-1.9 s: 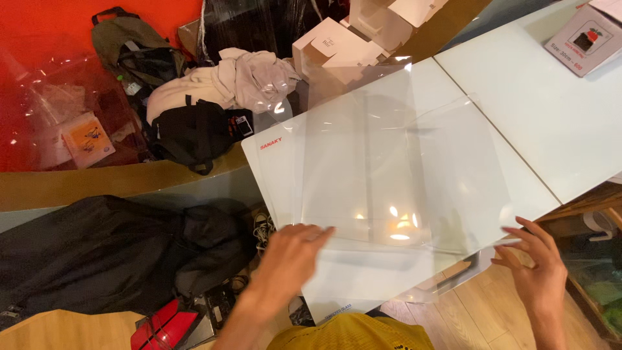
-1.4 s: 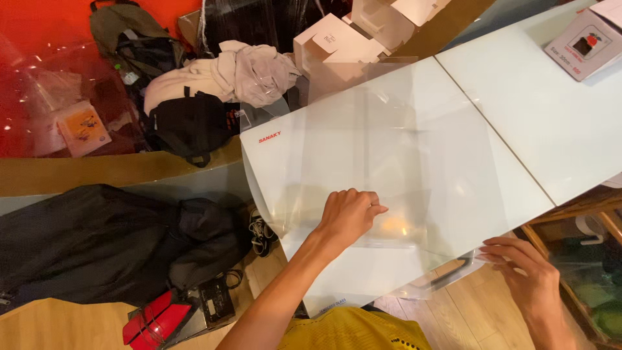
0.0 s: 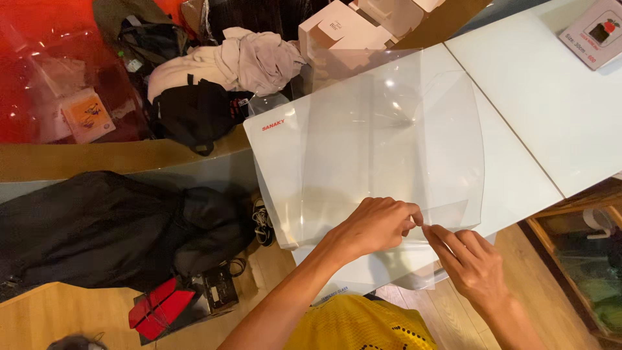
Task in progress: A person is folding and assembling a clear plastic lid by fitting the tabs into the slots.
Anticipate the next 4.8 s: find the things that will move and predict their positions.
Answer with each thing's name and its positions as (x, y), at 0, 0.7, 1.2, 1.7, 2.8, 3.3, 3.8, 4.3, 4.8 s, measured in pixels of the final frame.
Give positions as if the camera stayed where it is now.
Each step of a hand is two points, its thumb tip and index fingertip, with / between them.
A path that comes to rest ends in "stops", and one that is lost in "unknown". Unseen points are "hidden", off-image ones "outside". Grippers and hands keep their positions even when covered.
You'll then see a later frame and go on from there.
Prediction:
clear plastic folding lid: (369, 160) (369, 160) (375, 160) (354, 161) (359, 161) stops
left hand: (402, 224)/(413, 226) (395, 232)/(417, 230) (394, 236)/(416, 235) (378, 233)/(410, 226) (397, 229)/(418, 228) (394, 231)/(397, 233) (399, 224)/(415, 224) (402, 227)/(417, 225) (397, 225)/(415, 226)
right hand: (446, 245)/(429, 227) (444, 247)/(430, 233) (443, 249)/(428, 234) (424, 237)/(425, 235) (430, 245)/(424, 235) (430, 236)/(425, 237) (439, 240)/(423, 227) (434, 240)/(424, 231) (431, 238)/(424, 238)

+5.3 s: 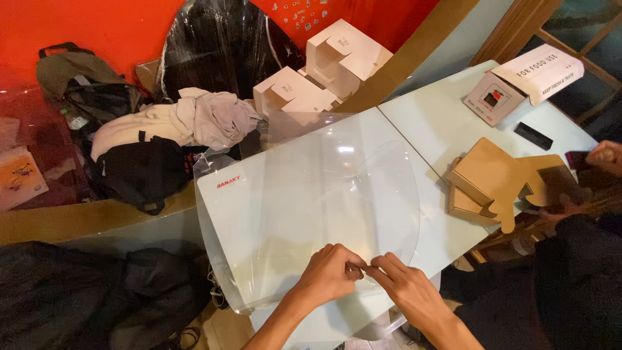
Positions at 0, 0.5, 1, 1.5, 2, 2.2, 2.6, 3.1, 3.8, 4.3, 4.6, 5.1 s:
left hand: (348, 273)/(368, 276) (359, 272)/(364, 285) (357, 269)/(366, 281) (356, 266)/(351, 278) (352, 266)/(354, 277) (352, 264)/(359, 277) (344, 271)/(345, 271) (348, 271)/(349, 282) (352, 269)/(363, 266) (344, 276)/(361, 271) (350, 284)/(357, 278) (235, 298)/(218, 285)
right hand: (397, 278)/(370, 268) (390, 289)/(377, 271) (380, 285)/(375, 266) (374, 275)/(372, 262) (377, 281)/(370, 264) (380, 279)/(371, 264) (380, 280)/(372, 262) (381, 275)/(370, 264) (386, 260)/(373, 265) (374, 256)/(379, 251) (395, 266)/(380, 273) (392, 253)/(388, 246)

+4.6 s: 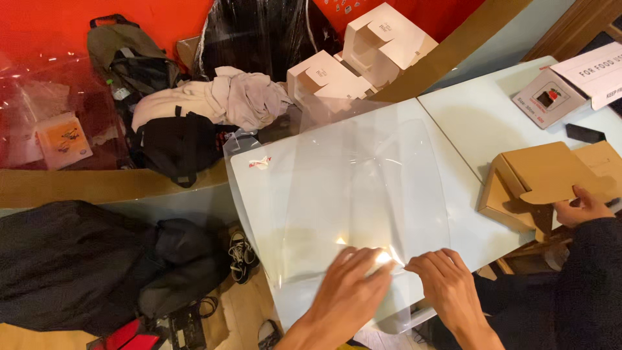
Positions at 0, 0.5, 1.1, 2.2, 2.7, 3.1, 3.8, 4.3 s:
clear plastic folding lid: (336, 197) (335, 200) (347, 198) (346, 212) (347, 205) (349, 194) (351, 191) (355, 191)
left hand: (380, 273)/(388, 269) (263, 274)/(246, 259) (263, 250)/(262, 227) (285, 234)/(256, 218) (316, 248)/(282, 224) (276, 215)/(268, 194) (284, 239)/(266, 214) (281, 243)/(263, 221)
right hand: (426, 261)/(408, 267) (425, 247)/(421, 240) (444, 226)/(434, 214) (470, 241)/(482, 237) (453, 216)/(440, 218) (440, 241)/(431, 237) (443, 257)/(433, 261) (475, 240)/(474, 238)

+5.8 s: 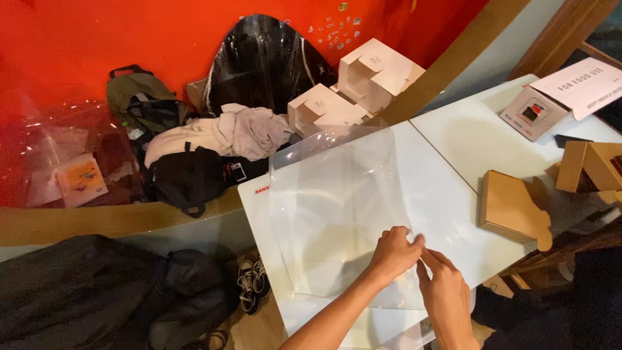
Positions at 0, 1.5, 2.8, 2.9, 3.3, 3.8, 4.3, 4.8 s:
clear plastic folding lid: (345, 216) (337, 223) (337, 226) (338, 227) (335, 225) stops
left hand: (419, 237)/(408, 239) (393, 272)/(399, 273) (406, 289)/(411, 285) stops
right hand: (421, 266)/(417, 252) (438, 278)/(437, 280) (421, 283)/(421, 287) (420, 283)/(419, 288) (420, 281)/(420, 284) (414, 282)/(415, 287) (416, 293)/(415, 290) (417, 284)/(419, 285)

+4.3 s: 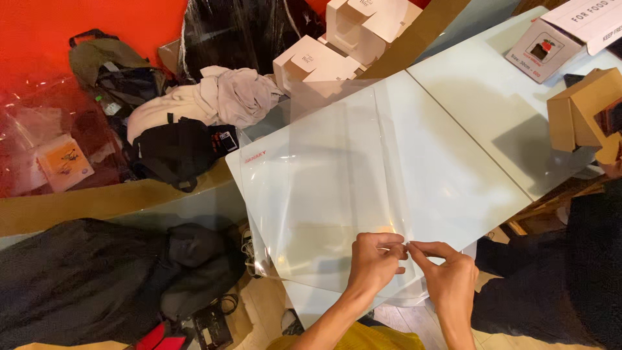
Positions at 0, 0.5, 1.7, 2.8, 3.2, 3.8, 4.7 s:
clear plastic folding lid: (326, 190) (325, 187) (326, 191) (325, 191) (333, 201) (322, 190) (343, 165)
left hand: (399, 248)/(405, 241) (401, 249)/(409, 240) (406, 254)/(410, 245) (400, 247)/(406, 241) (434, 270)/(424, 266) (315, 271)/(324, 262) (315, 252)/(305, 236)
right hand: (413, 250)/(413, 247) (414, 241)/(417, 242) (414, 248)/(419, 245) (409, 238)/(409, 244) (436, 204)/(414, 177) (438, 207)/(431, 210) (365, 213)/(362, 190)

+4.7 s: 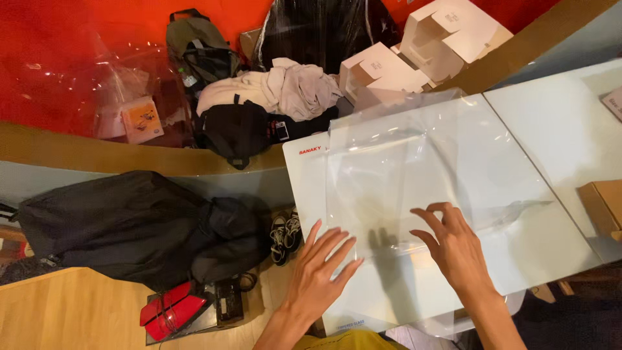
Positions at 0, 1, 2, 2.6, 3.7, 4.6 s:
clear plastic folding lid: (403, 180) (416, 184) stops
left hand: (363, 258)/(356, 240) (391, 236)/(384, 251) (368, 246)/(374, 248) (368, 247)/(393, 251) (372, 255)/(395, 256) (370, 277)/(376, 270)
right hand: (415, 233)/(417, 209) (355, 267)/(359, 286) (399, 279)/(383, 276) (396, 275)/(385, 274) stops

